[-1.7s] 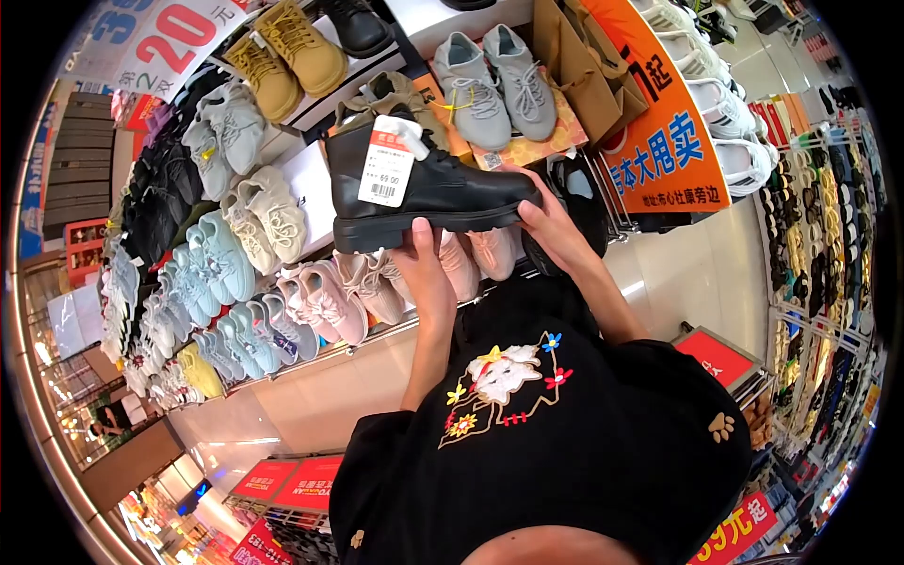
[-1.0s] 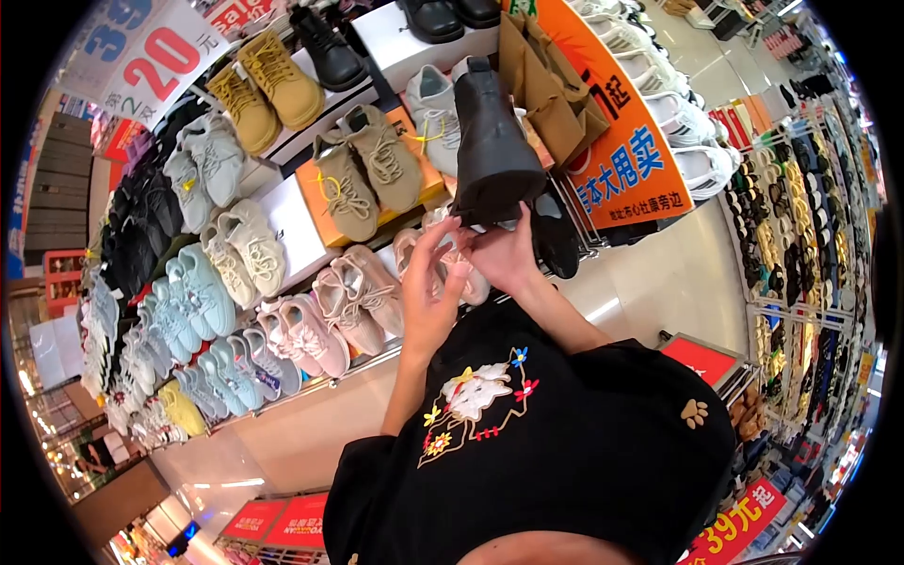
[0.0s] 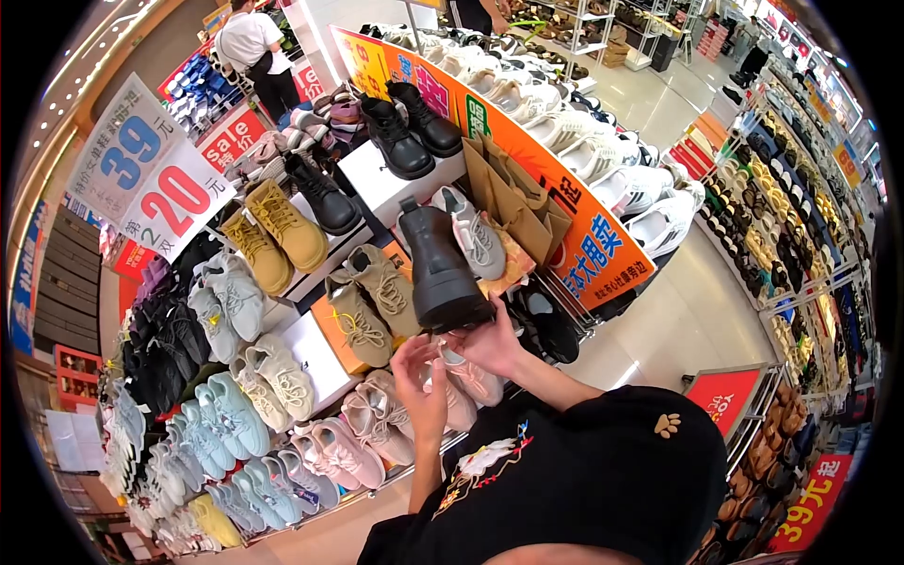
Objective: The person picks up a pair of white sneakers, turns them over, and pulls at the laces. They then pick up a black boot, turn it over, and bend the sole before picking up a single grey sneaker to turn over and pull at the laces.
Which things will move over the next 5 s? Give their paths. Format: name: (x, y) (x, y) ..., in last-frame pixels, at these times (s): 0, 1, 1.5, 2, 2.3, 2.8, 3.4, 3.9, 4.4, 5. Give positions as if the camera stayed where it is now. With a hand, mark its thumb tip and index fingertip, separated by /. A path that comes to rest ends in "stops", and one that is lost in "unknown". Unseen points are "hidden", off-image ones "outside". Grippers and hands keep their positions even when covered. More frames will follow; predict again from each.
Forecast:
black leather ankle boot: (442, 271) (419, 293) (397, 311) (439, 350) (461, 342) (479, 299) (474, 297) (471, 293) (480, 293) (469, 315)
left hand: (442, 360)/(419, 339) (393, 334)/(390, 307) (392, 313)/(432, 285) (437, 355)/(476, 360) (444, 350)/(484, 352) (406, 358)/(426, 334) (415, 362)/(413, 341) (404, 360)/(410, 335) (408, 355)/(420, 337) (392, 388)/(412, 359)
right hand: (493, 292)/(454, 302) (492, 322)/(511, 257) (490, 382)/(501, 309) (507, 329)/(483, 302) (534, 326)/(504, 308) (561, 292)/(523, 287) (555, 301)/(523, 287) (555, 303)/(520, 288) (556, 308)/(532, 290) (542, 310)/(521, 295)

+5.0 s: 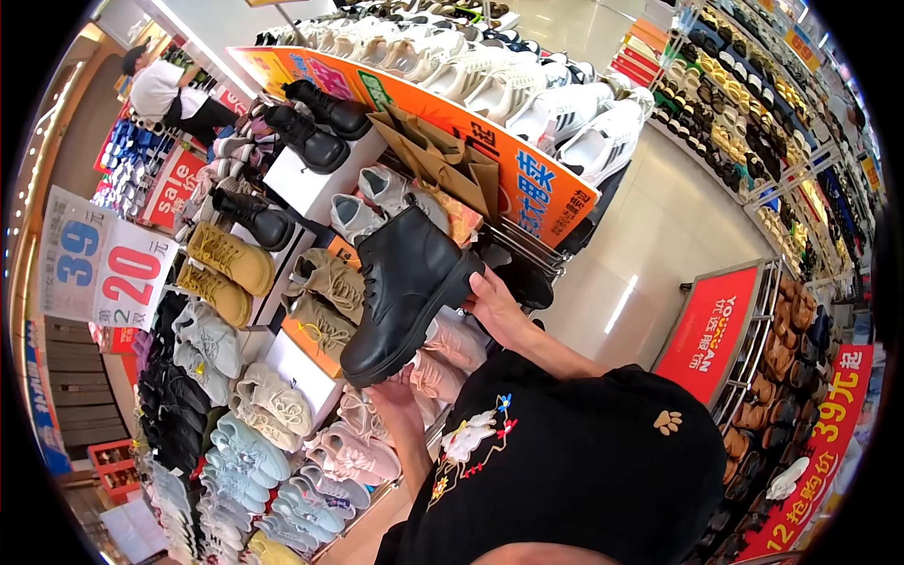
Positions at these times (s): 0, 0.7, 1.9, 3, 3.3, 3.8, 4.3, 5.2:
black leather ankle boot: (407, 297) (441, 287) (277, 174) hidden hidden hidden (294, 204) (294, 204)
light grey knit sneaker: (395, 192) (395, 192) (395, 192) (395, 192) (397, 193) (394, 198) (323, 336) (290, 522)
left hand: (355, 389)/(370, 354) (431, 377)/(430, 347) (297, 204)/(293, 203) (470, 336)/(473, 330) (478, 340)/(480, 334) (472, 337)/(471, 330) (443, 349)/(446, 339) (380, 419)/(335, 378)
right hand: (476, 273)/(457, 260) (477, 233)/(442, 243) (489, 261)/(470, 265) (453, 229)/(447, 212) (395, 219)/(403, 177) (397, 205)/(414, 165) (428, 235)/(374, 270) (439, 416)/(399, 372)

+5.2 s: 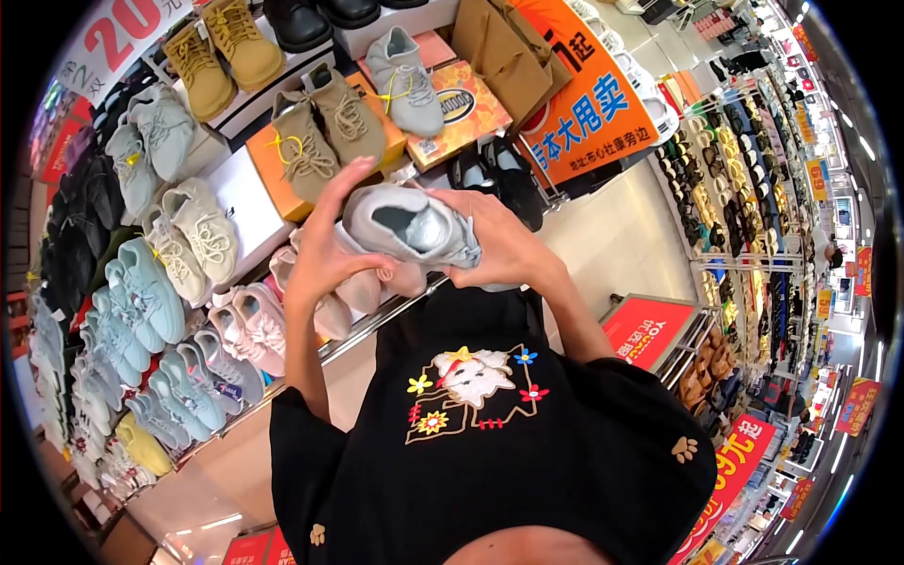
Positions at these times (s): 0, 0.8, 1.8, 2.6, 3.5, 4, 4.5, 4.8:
light grey knit sneaker: (412, 229) (379, 282) (461, 196) (376, 262) (335, 294) (344, 301) (318, 341) (381, 319)
left hand: (391, 241)/(354, 163) (364, 279)/(361, 265) (470, 255)/(464, 266) (376, 314)/(395, 263) (366, 288)/(357, 260) (318, 312)/(360, 263) (387, 318)/(337, 298) (385, 317)/(338, 308)
right hand: (452, 270)/(434, 193) (440, 298)/(392, 257) (494, 223)/(496, 216) (474, 268)/(458, 264) (412, 253)/(402, 213) (422, 315)/(405, 280) (412, 314)/(408, 237) (444, 316)/(427, 283)

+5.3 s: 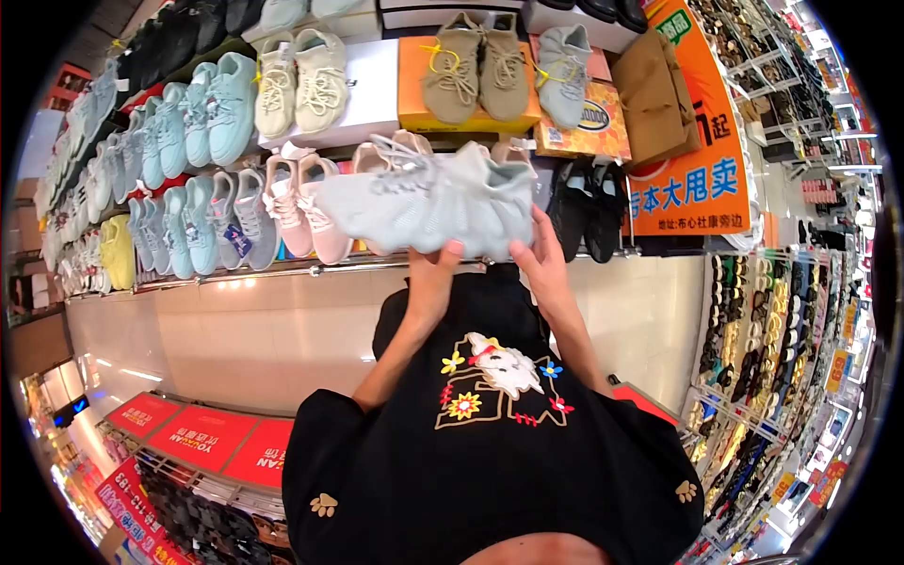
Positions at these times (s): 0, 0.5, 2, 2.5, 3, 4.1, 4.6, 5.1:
light grey knit sneaker: (431, 202) (516, 186) (537, 203) (517, 219) (547, 225) (558, 219) (505, 253) (508, 221)
left hand: (454, 238)/(434, 210) (454, 263)/(432, 210) (387, 158)/(417, 144) (391, 169)/(419, 153) (379, 189)/(407, 178) (365, 219)/(391, 199) (400, 206)/(431, 210) (400, 213)/(425, 214)
right hand: (511, 243)/(527, 203) (593, 197)/(581, 186) (616, 206)/(621, 183) (596, 216)/(593, 193) (625, 226)/(617, 206) (627, 200)/(607, 175) (579, 216)/(565, 191) (597, 191)/(576, 170)

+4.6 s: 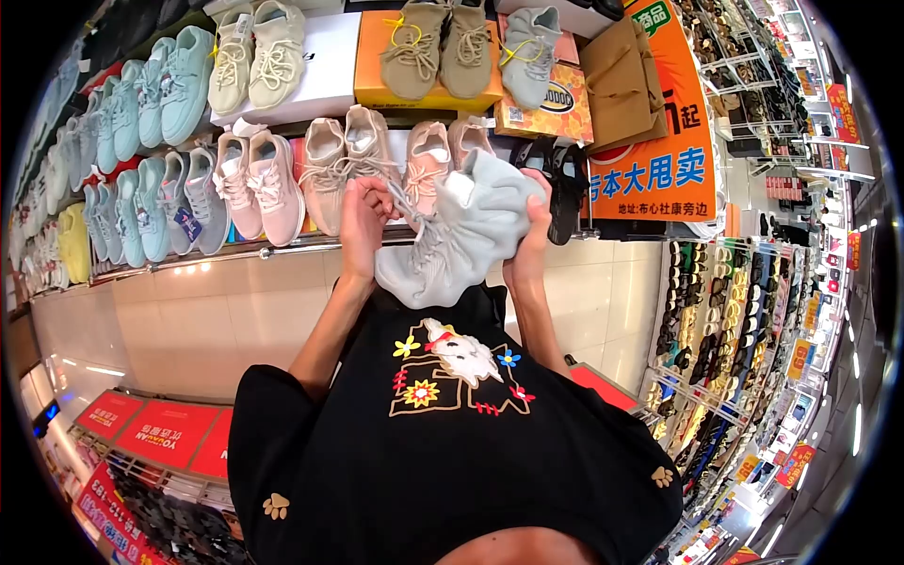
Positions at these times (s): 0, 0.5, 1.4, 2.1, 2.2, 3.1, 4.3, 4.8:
light grey knit sneaker: (459, 233) (464, 200) (413, 178) (364, 169) (365, 168) (371, 168) (385, 169) (411, 173)
left hand: (349, 183)/(382, 187) (351, 191)/(376, 192) (316, 199)/(363, 157) (309, 200)/(381, 173) (313, 193)/(380, 169) (349, 194)/(367, 174) (349, 186)/(380, 174) (388, 192)/(406, 175)
right hand: (539, 196)/(524, 171) (559, 171)/(537, 149) (456, 246)/(477, 201) (422, 285)/(427, 220) (425, 276)/(428, 221) (448, 229)/(442, 213) (434, 238)/(444, 184) (453, 184)/(465, 174)

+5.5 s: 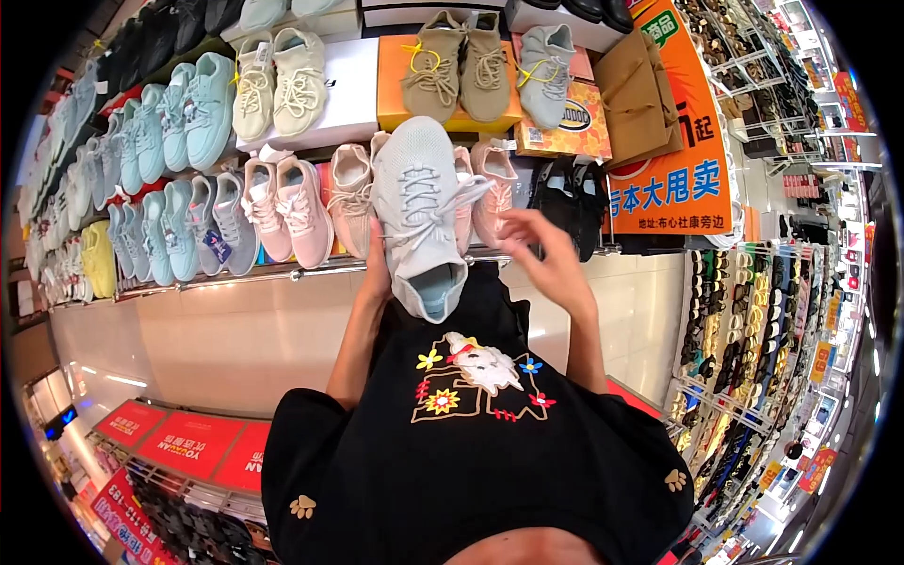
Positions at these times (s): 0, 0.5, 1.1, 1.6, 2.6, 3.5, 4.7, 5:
light grey knit sneaker: (420, 216) (457, 236) (427, 231) (412, 275) (417, 334) (418, 338) (530, 315) (525, 274)
left hand: (369, 216)/(427, 211) (416, 225)/(445, 219) (394, 226)/(431, 225) (372, 275)/(418, 274) (397, 338)/(411, 327) (396, 342)/(409, 332) (473, 341)/(488, 315) (498, 322)/(468, 289)
right hand: (505, 244)/(502, 217) (532, 175)/(535, 194) (523, 221)/(521, 217) (521, 288)/(522, 286) (558, 393)/(554, 391) (558, 383)/(552, 382) (580, 296)/(567, 269) (579, 253)/(566, 233)

